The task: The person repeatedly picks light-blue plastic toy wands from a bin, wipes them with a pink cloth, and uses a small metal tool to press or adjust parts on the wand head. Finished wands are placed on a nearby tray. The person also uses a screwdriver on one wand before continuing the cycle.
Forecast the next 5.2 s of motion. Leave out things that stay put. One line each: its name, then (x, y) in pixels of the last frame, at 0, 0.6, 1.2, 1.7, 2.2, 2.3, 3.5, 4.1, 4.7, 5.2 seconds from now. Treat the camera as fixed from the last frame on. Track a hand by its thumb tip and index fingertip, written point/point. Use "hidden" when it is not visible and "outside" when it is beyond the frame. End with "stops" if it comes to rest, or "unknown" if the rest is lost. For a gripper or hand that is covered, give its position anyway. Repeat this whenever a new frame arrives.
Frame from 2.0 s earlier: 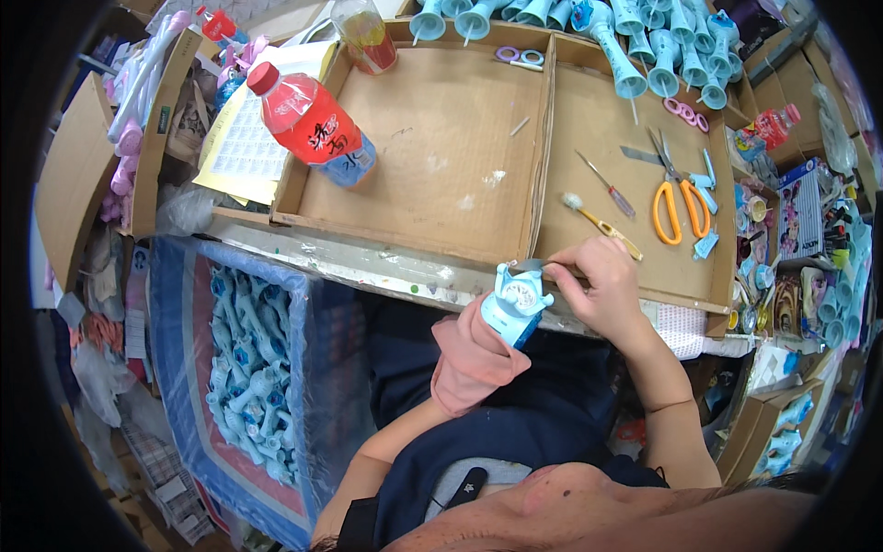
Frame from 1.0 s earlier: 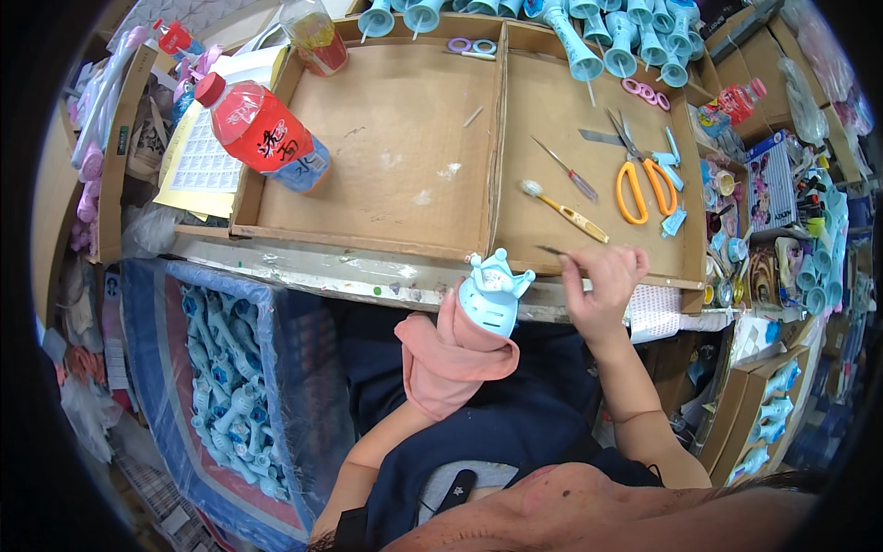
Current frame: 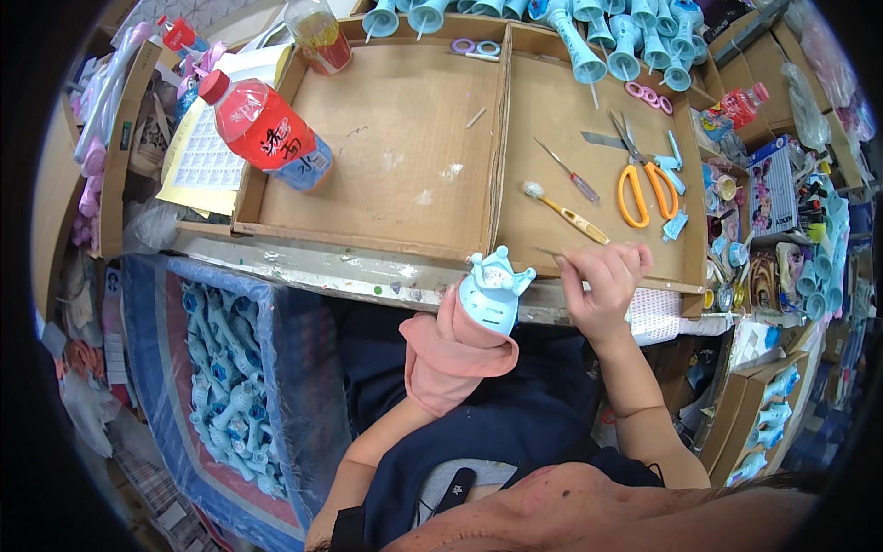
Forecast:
light-blue toy wand with crown head: (490, 299) (490, 298) (486, 300) (486, 300) (486, 299) (486, 299) (486, 300) (484, 299) (467, 309) (467, 320)
small metal blade: (550, 253) (543, 257) (530, 267) (527, 257) (528, 254) (525, 259) (521, 264) (525, 257) (529, 250) (516, 276)
right hand: (558, 269)/(560, 268) (560, 259)/(568, 259) (552, 262)/(559, 262) (544, 266)/(552, 265) (541, 262)/(549, 260) (540, 262)/(547, 260) (537, 267)/(547, 267) (534, 262)/(543, 259) (539, 258)/(540, 248) (522, 275)/(523, 265)

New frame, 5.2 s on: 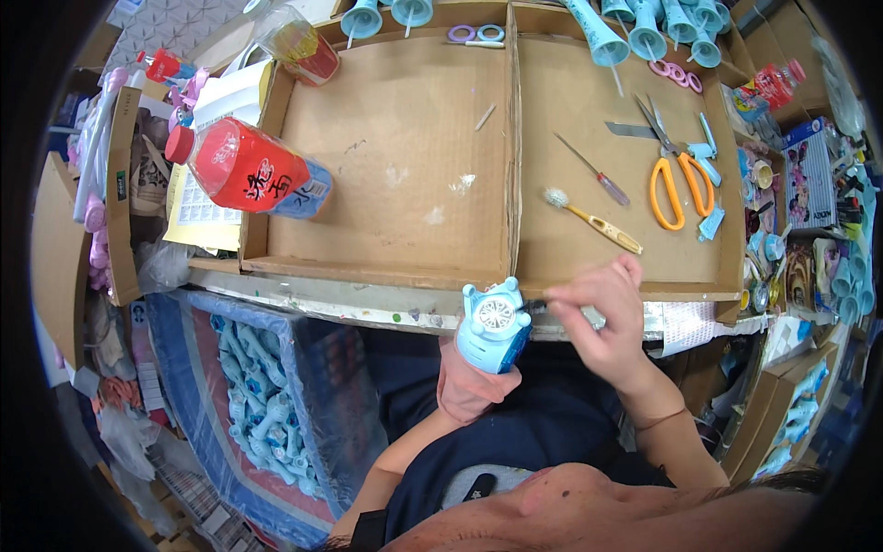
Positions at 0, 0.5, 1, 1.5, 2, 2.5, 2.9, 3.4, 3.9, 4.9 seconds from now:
light-blue toy wand with crown head: (493, 334) (492, 334) (492, 333) (491, 332) (491, 332) (494, 328) (497, 325) (483, 324) (506, 332) (515, 331)
pink cloth: (472, 384) (471, 385) (469, 384) (467, 384) (467, 384) (470, 380) (472, 379) (446, 372) (446, 369) (453, 365)
small metal blade: (539, 302) (519, 315) (517, 308) (514, 303) (516, 300) (536, 290) (538, 296) (583, 274) (511, 273) (511, 271)
left hand: (515, 348)/(506, 314) (517, 346)/(511, 313) (518, 349)/(510, 312) (516, 348)/(509, 313) (516, 344)/(511, 312) (509, 344)/(508, 317) (507, 341)/(508, 315) (455, 317)/(512, 324) (502, 338)/(529, 328) (510, 350)/(526, 327)
right hand: (547, 300)/(547, 291) (542, 304)/(544, 296) (536, 303)/(538, 295) (531, 304)/(533, 297) (533, 307)/(536, 298) (557, 302)/(554, 293) (566, 295)/(562, 285) (584, 278)/(591, 275) (533, 272)/(533, 270) (536, 270)/(531, 269)

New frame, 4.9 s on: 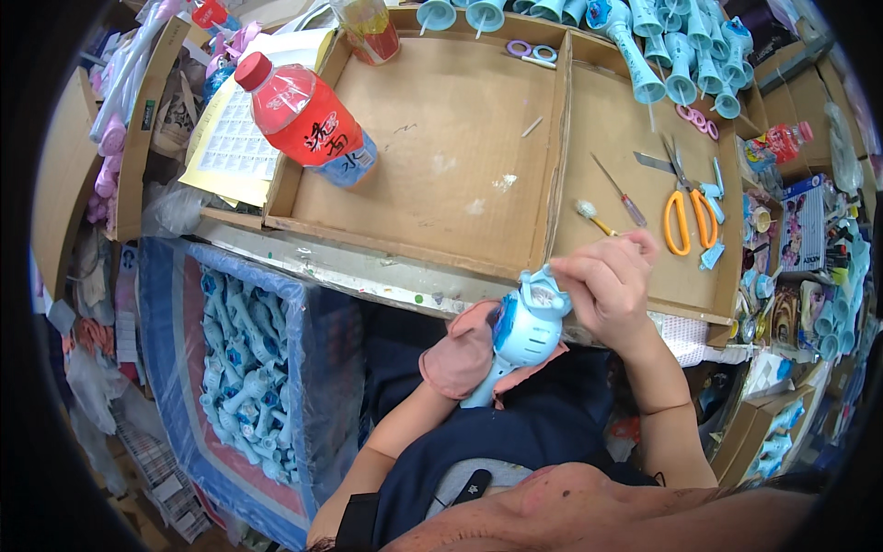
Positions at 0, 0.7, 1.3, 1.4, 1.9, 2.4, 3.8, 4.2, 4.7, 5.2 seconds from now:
small metal blade: (544, 265) (542, 260) (549, 268) (553, 260) (557, 261) (552, 266) (559, 260) (560, 266) (574, 271) (607, 278)
left hand: (522, 347)/(534, 329) (530, 331)/(532, 318) (531, 349)/(536, 324) (524, 335)/(535, 320) (516, 335)/(535, 318) (508, 327)/(512, 308) (515, 327)/(507, 310) (517, 329)/(515, 303) (517, 321)/(510, 305) (522, 354)/(512, 333)
right hand: (565, 268)/(564, 264) (560, 270)/(563, 267) (561, 270)/(564, 266) (562, 270)/(565, 267) (567, 268)/(571, 266) (560, 271)/(564, 269) (574, 270)/(577, 268) (576, 272)/(583, 269) (580, 275)/(586, 272) (603, 290)/(610, 288)

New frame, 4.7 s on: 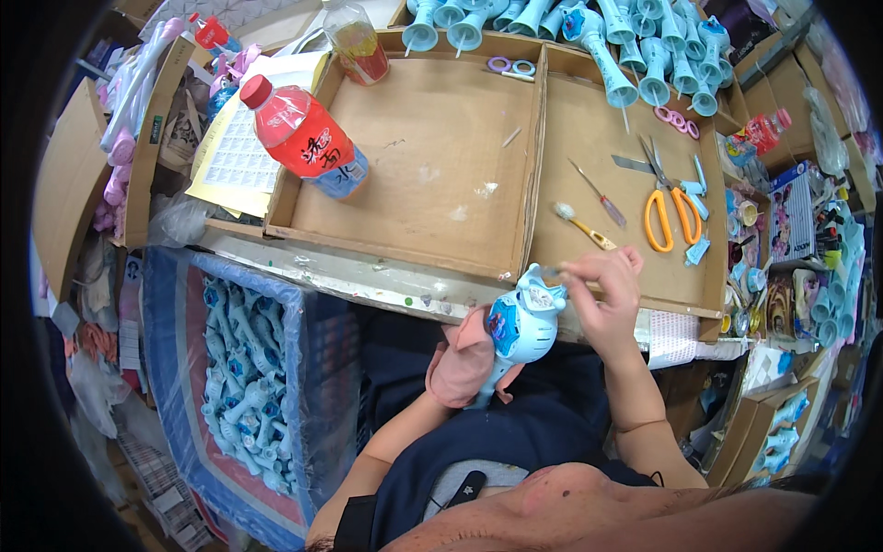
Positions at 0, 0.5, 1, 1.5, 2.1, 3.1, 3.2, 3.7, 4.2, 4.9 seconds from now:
light-blue toy wand with crown head: (521, 326) (520, 323) (514, 323) (496, 371) (479, 356) (516, 324) stops
pink cloth: (461, 363) (463, 373) (453, 377) (422, 393) (446, 403) (472, 376) stops
small metal blade: (553, 269) (585, 274) (607, 263) (588, 301) hidden (555, 320) (566, 306) (576, 286) (562, 278) (563, 301)
left hand: (502, 321)/(498, 308) (512, 356)/(502, 337) (506, 356)/(489, 310) (507, 392)/(462, 339) (500, 390)/(464, 328) (510, 345)/(493, 299) (511, 346)/(495, 299) (517, 343)/(501, 301) (518, 344)/(498, 301) (521, 355)/(498, 300)
right hand: (560, 273)/(565, 270) (582, 286)/(588, 282) (611, 274)/(617, 274) (592, 315)/(595, 308) (527, 355)/(528, 331) (559, 317)/(576, 313) (566, 309)/(583, 305) (573, 303)/(593, 300) (571, 295)/(583, 295) (570, 309)/(562, 312)

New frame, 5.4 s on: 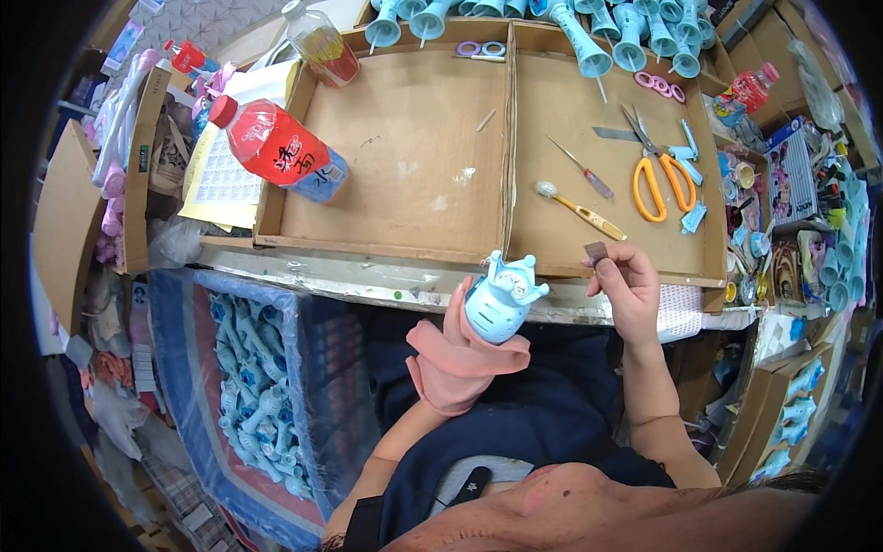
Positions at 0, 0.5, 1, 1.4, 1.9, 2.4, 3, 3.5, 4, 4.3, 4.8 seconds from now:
light-blue toy wand with crown head: (498, 304) (506, 309) (505, 308) (503, 306) (510, 306) (509, 307) (511, 307) (511, 306) (493, 303) (478, 306) (467, 314)
pink cloth: (459, 362) (465, 360) (467, 361) (468, 360) (469, 361) (469, 360) (470, 362) (470, 361) (460, 358) (441, 360) (421, 345)
small metal blade: (596, 253) (534, 246) (544, 244) (520, 288) (528, 273) (527, 288) (544, 279) (534, 288) (589, 217) (588, 214) (577, 213)
left hand: (497, 324)/(467, 285) (506, 332)/(473, 294) (517, 335)/(528, 337) (516, 323)/(487, 301) (521, 324)/(486, 296) (518, 328)/(486, 296) (526, 327)/(490, 298) (526, 330)/(514, 302) (505, 331)/(472, 280) (495, 316)/(473, 270) (422, 296)/(496, 316)
right hand: (597, 266)/(598, 260) (551, 252)/(558, 248) (558, 251)/(564, 249) (543, 288)/(549, 281) (548, 287)/(555, 282) (546, 290)/(553, 286) (557, 296)/(561, 289) (553, 288)/(559, 282) (597, 229)/(606, 228) (600, 223)/(607, 220) (589, 223)/(598, 216)

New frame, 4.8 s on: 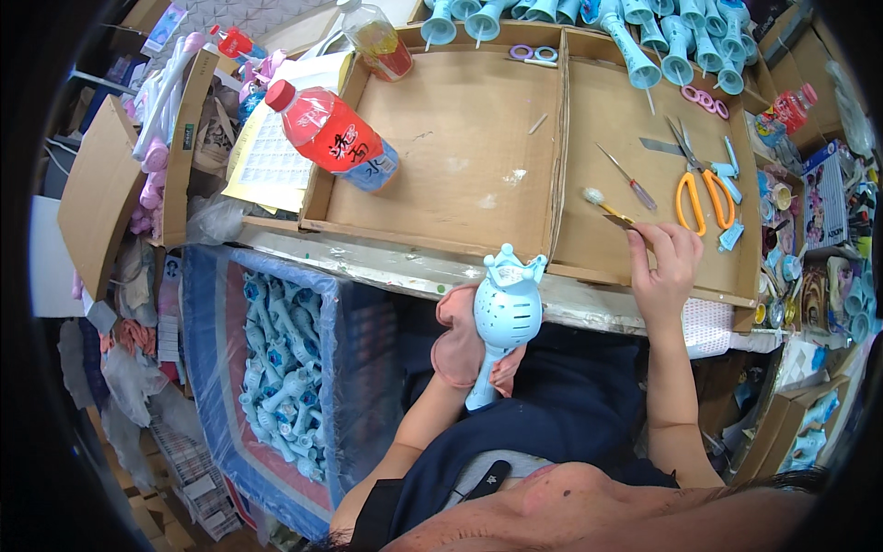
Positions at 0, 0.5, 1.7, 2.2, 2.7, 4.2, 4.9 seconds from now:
light-blue toy wand with crown head: (506, 313) (498, 321) (504, 349) (478, 330) (363, 309) (458, 318) (509, 320)
pink cloth: (458, 339) (452, 343) (445, 356) (431, 366) (370, 372) (401, 372) (417, 391)
small metal blade: (621, 222) (610, 305) (602, 288) (610, 285) stops
left hand: (464, 292)/(534, 318) (471, 294)/(538, 323) (489, 343)/(511, 313) (466, 324)/(497, 332) (330, 320)/(403, 334) (451, 333)/(419, 299) (410, 345)/(442, 316)
right hand: (632, 232)/(641, 227) (615, 301)/(621, 298) (612, 298)/(622, 287) (551, 269)/(519, 258) (496, 424)/(486, 413) (504, 375)/(501, 351) (505, 345)/(502, 322)

